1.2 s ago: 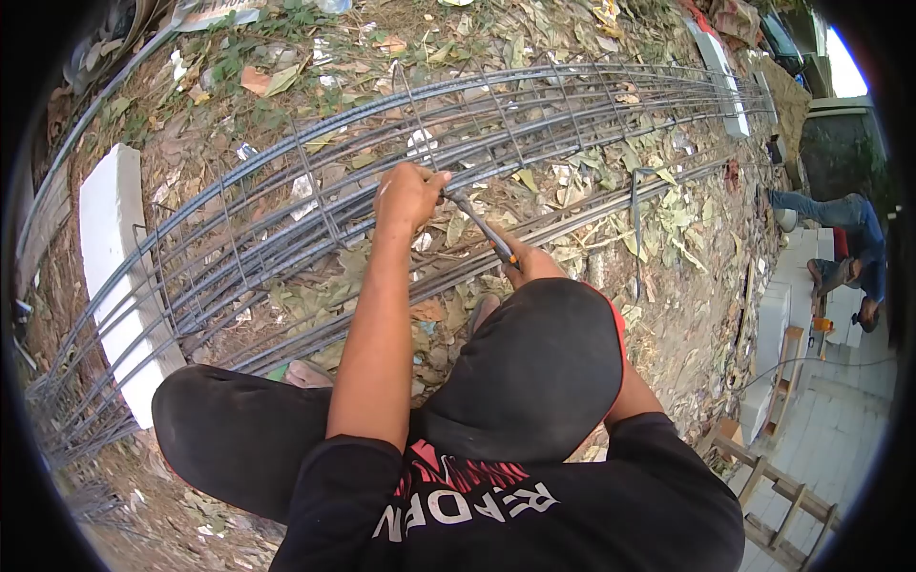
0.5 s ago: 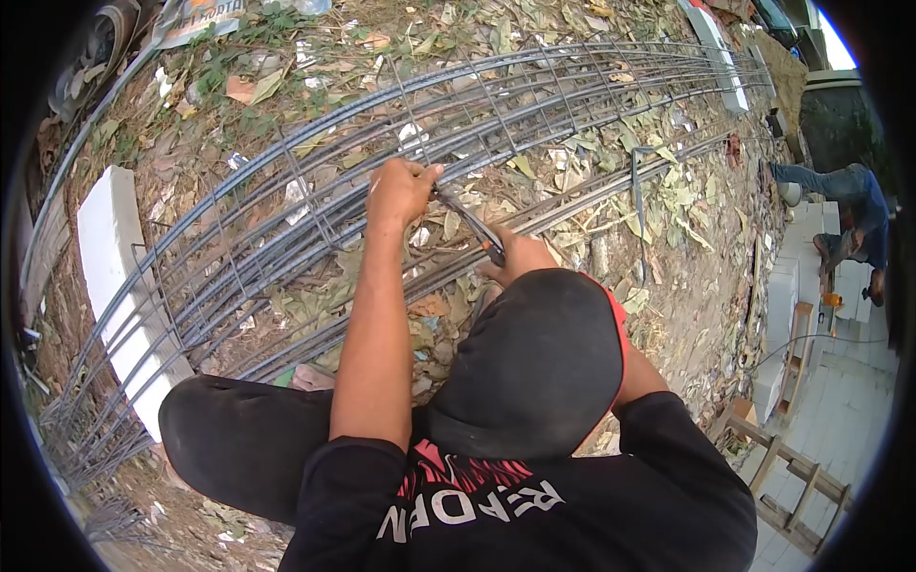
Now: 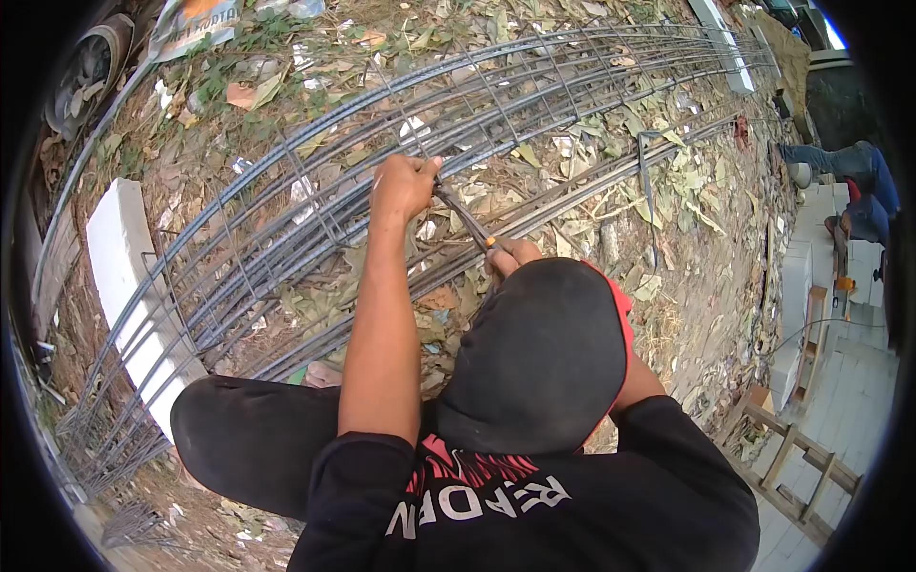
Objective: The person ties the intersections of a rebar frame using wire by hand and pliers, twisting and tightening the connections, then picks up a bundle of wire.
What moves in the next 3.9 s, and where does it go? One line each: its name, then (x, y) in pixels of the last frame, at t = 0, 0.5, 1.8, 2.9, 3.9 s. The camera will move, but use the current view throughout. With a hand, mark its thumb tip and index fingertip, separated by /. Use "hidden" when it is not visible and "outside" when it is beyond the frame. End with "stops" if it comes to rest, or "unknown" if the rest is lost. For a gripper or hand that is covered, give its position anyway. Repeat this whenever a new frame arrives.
metal pliers with orange and black grips: (467, 219) (473, 211) (480, 201) (475, 206) (462, 220)
right hand: (490, 256)/(496, 237) (486, 239)/(497, 224) (509, 222)/(518, 197) (507, 232)/(523, 203) (483, 238)/(471, 248)

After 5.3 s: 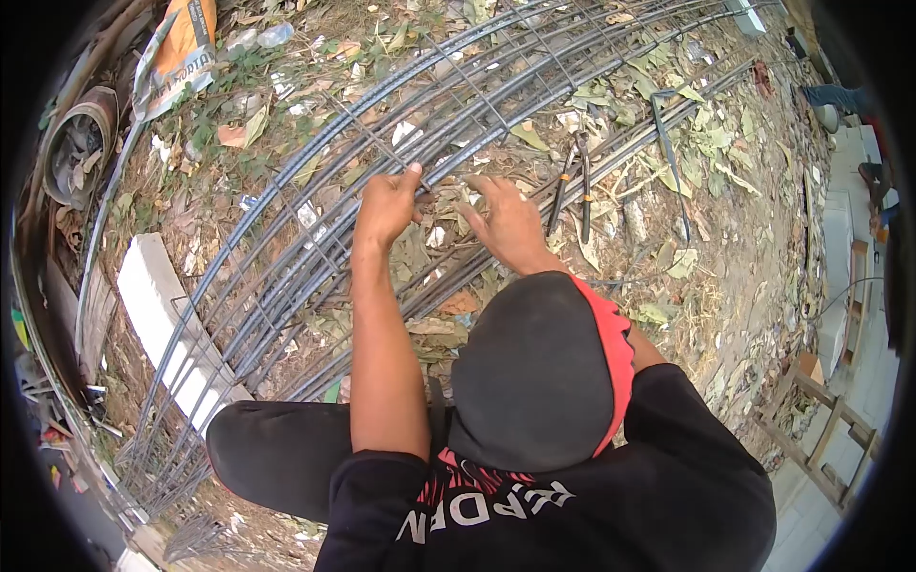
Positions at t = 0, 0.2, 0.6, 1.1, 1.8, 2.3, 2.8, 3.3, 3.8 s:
bundle of dark tie wire: hidden hidden hidden (332, 491) (351, 474) outside hidden (163, 566) (194, 571)
left hand: (420, 163)/(419, 192) (415, 166)/(416, 195) (342, 138)/(338, 157) unknown
right hand: (466, 205)/(472, 180) (438, 219)/(443, 210) (425, 137)/(409, 128) unknown

